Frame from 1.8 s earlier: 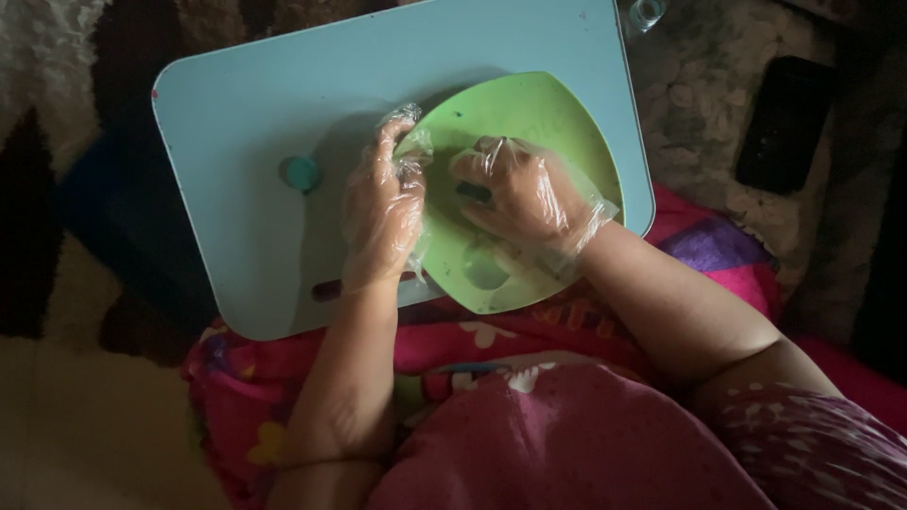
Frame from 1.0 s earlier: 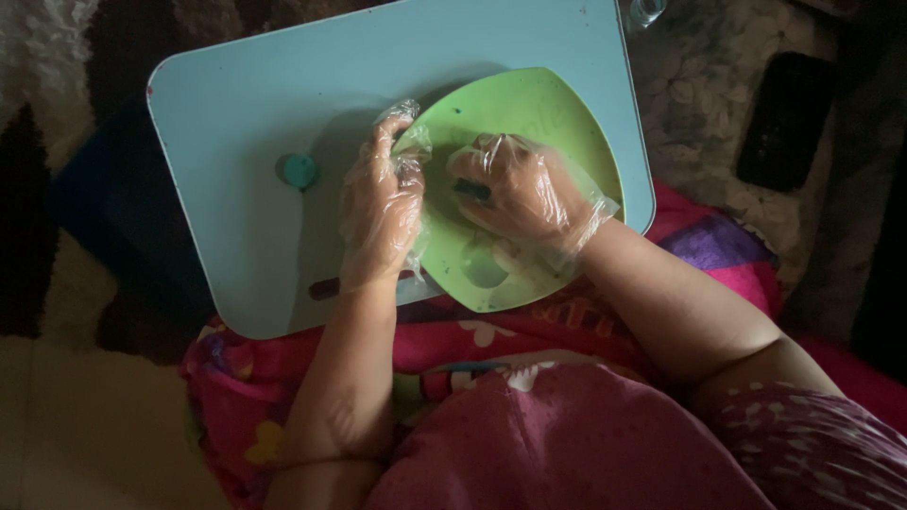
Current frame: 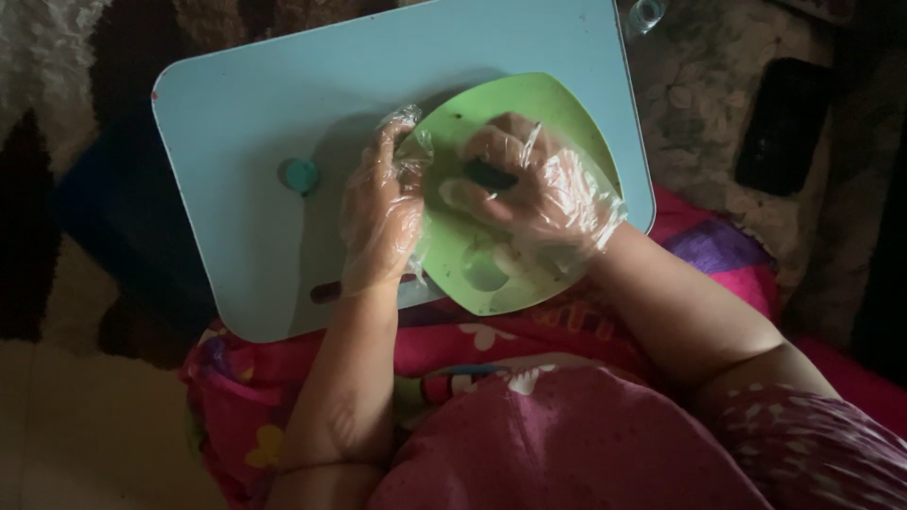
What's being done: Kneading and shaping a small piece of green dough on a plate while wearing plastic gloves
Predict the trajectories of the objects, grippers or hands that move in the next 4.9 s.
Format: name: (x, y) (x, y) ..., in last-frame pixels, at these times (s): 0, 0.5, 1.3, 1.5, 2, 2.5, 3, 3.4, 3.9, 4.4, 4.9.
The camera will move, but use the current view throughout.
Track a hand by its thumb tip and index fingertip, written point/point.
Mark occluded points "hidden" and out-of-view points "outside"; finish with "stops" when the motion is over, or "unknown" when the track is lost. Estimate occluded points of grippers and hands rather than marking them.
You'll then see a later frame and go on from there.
dark green dough: (489, 176) (505, 170) (492, 183) (488, 177) (502, 177) (492, 194) (506, 224) (495, 215) (487, 220) (476, 217) (483, 197)
right hand: (456, 186)/(459, 160) (478, 167)/(481, 146) (481, 178)/(492, 165) (469, 183)/(492, 170) (469, 183)/(490, 170) (474, 189)/(468, 144) (493, 235)/(474, 176) (513, 208)/(496, 174) (503, 226)/(477, 183) (495, 203)/(471, 194) (463, 251)/(465, 216)

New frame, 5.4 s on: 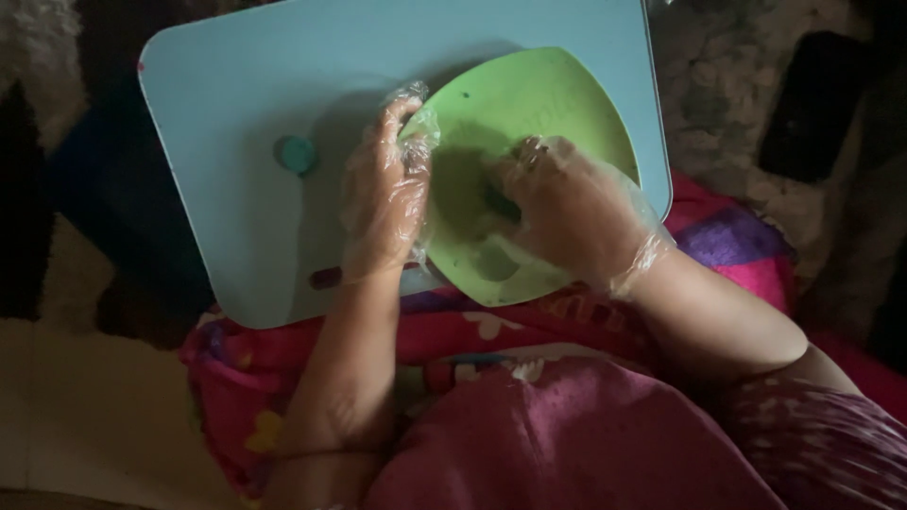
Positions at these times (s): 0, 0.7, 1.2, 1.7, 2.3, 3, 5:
dark green dough: (503, 203) (495, 187) (498, 181) (502, 173) (470, 228) hidden hidden
light green plastic plate: (522, 173) (521, 175) (520, 172) (512, 165) (481, 199) (482, 195) (493, 186)
left hand: (419, 135)/(415, 101) (416, 142)/(416, 99) (420, 139)/(418, 98) (402, 118)/(404, 80) (425, 101)/(409, 89) (508, 166)/(496, 158) (518, 130)/(486, 103)
right hand: (492, 223)/(508, 179) (488, 210)/(471, 151) (461, 211)/(460, 182) (483, 207)/(478, 171) (586, 199)/(564, 170) (562, 200)/(553, 172) (561, 212)/(548, 193)

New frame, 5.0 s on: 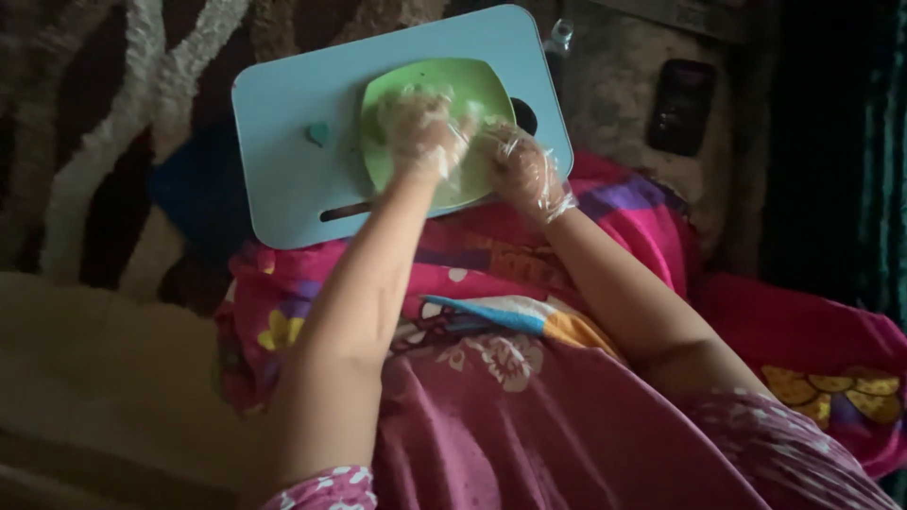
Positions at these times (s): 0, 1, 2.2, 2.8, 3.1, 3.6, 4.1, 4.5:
dark green dough: hidden (431, 140) (421, 125) (440, 123) (432, 122) (404, 122) (412, 126) (417, 129)
left hand: (457, 102)/(442, 96) (431, 115)/(429, 115) (408, 101)/(415, 80) (449, 120)/(431, 110) (442, 109)/(432, 109) (390, 91)/(389, 76) (399, 95)/(418, 95) (403, 100)/(416, 84)

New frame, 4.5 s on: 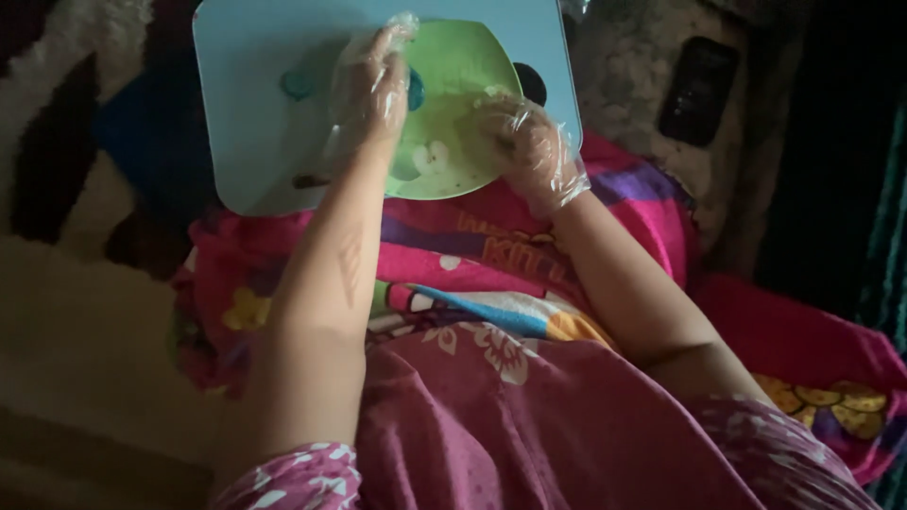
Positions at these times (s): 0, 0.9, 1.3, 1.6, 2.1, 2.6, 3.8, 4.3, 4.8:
dark green dough: (412, 91) (397, 82) (414, 90) (415, 88) (416, 88) (424, 108) hidden hidden hidden
light green plastic plate: (437, 109) (436, 111) (435, 107) (435, 101) (434, 108) (437, 124) (432, 124) (419, 117) (413, 120)
left hand: (397, 56)/(414, 38) (397, 50)/(408, 59) (402, 58)/(417, 38) (396, 57)/(425, 43) (424, 72)/(420, 47) (446, 111)/(419, 59) (415, 73)/(408, 73) (420, 84)/(427, 72) (431, 88)/(436, 60)
right hand: (482, 131)/(476, 116) (483, 125)/(479, 117) (480, 120)/(476, 113) (481, 116)/(478, 113) (478, 123)/(472, 110) (477, 139)/(473, 123) (484, 156)/(465, 126) (472, 138)/(457, 114) (463, 142)/(456, 118)

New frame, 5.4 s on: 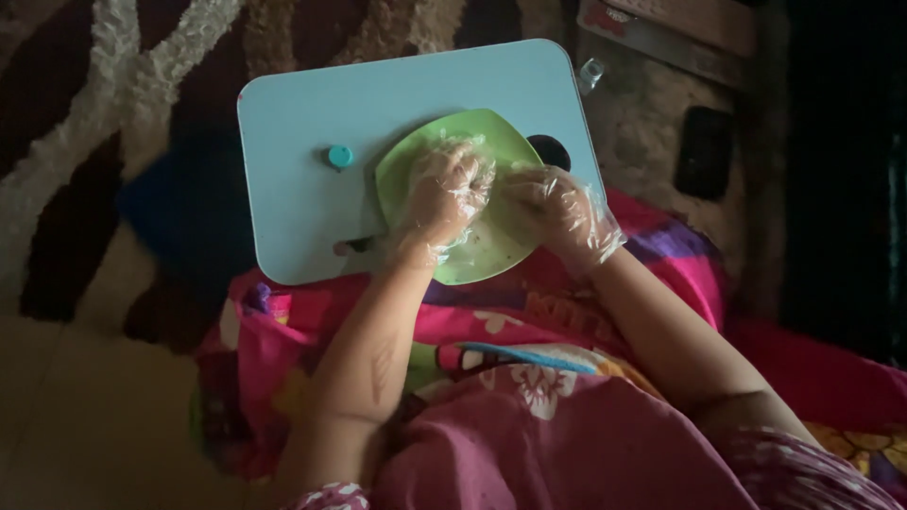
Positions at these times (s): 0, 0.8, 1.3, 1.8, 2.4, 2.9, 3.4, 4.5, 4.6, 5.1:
right hand: (498, 214)/(495, 185) (501, 195)/(491, 178) (501, 190)/(487, 173) (495, 196)/(492, 175) (497, 189)/(488, 173) (495, 193)/(484, 175) (496, 193)/(487, 177) (491, 193)/(485, 178) (492, 193)/(485, 177) (501, 196)/(493, 180)

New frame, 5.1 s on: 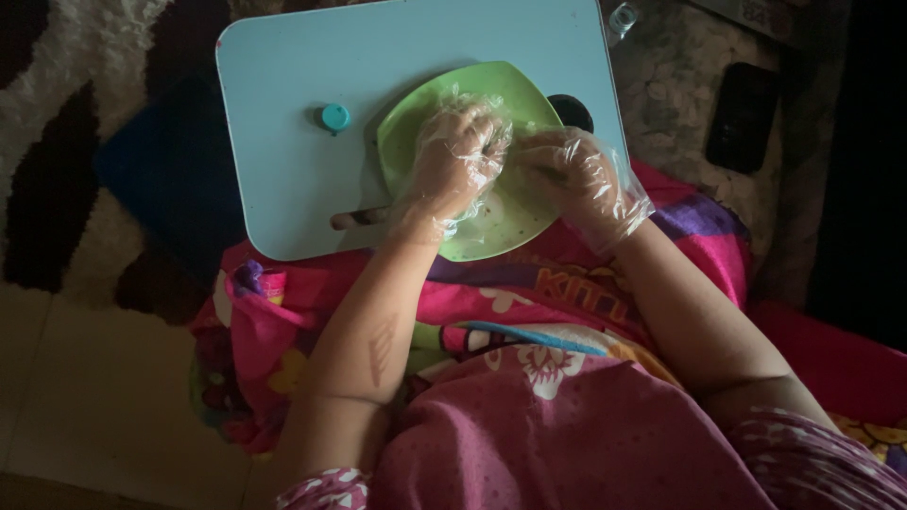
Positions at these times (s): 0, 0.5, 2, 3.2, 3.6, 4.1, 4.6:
left hand: (505, 141)/(499, 123) (506, 143)/(501, 122) (506, 142)/(499, 122) (493, 147)/(503, 117) (495, 145)/(501, 108) (512, 137)/(454, 79) (503, 157)/(458, 105)

